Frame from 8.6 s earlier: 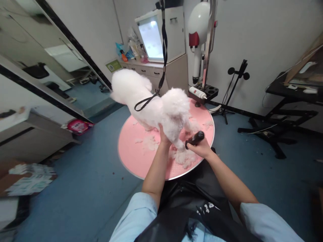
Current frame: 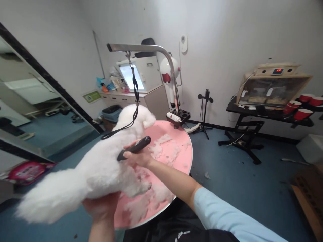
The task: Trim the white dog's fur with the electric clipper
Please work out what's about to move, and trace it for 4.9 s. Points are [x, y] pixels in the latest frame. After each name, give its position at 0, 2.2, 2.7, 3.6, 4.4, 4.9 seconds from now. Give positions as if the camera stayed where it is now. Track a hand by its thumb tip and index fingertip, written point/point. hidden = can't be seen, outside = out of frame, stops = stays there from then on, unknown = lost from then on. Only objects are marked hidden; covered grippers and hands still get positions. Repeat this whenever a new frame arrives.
black and silver electric clipper: [134, 148] [143, 160] [136, 166] [137, 170] [144, 171] [142, 171]
fluffy white dog: [106, 165] [115, 155] [109, 158] [109, 158] [111, 158] [107, 159]
left hand: [81, 184]/[94, 171] [111, 185]/[103, 185] [100, 192]/[105, 186] [103, 192]/[107, 187] [104, 191]/[108, 184] unknown
right hand: [121, 153]/[131, 146] [138, 164]/[140, 159] [133, 174]/[132, 167] [133, 175]/[133, 170] [134, 178]/[135, 177] [133, 180]/[136, 176]

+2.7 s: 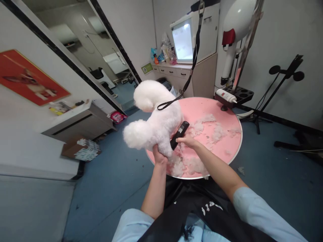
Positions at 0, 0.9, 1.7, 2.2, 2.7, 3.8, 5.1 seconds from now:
black and silver electric clipper: [180, 134] [180, 137] [187, 141] [185, 140] [186, 138] [186, 156] [183, 156]
right hand: [177, 139]/[176, 134] [177, 140]/[176, 136] [179, 143]/[179, 142] [177, 144]/[179, 142] [177, 143]/[180, 142] [174, 160]/[179, 152] [173, 158]/[177, 151]

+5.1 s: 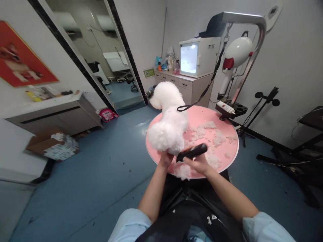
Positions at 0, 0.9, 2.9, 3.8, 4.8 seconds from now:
black and silver electric clipper: [192, 152] [195, 134] [202, 114] [189, 119] [201, 124]
left hand: [168, 142]/[170, 141] [152, 139]/[157, 136] unknown
right hand: [183, 153]/[185, 147] [188, 133]/[190, 131] [194, 109]/[198, 117] [184, 119]/[188, 122] [197, 118]/[199, 124]

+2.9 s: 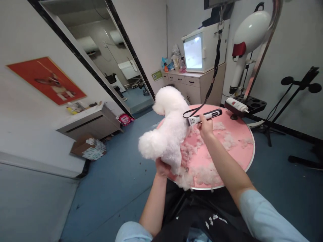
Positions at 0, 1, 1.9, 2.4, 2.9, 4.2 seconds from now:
black and silver electric clipper: [205, 117] [190, 125] [205, 129] [200, 127] [195, 130] [191, 144]
right hand: [195, 113]/[201, 120] [183, 126]/[189, 128] [199, 123]/[203, 128] [193, 127]/[197, 131] [186, 133]/[191, 137] [172, 155]/[177, 150]

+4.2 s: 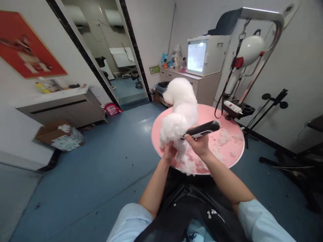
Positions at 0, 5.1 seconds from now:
black and silver electric clipper: [202, 130] [202, 158]
right hand: [184, 139]/[187, 136] [194, 164]/[195, 159]

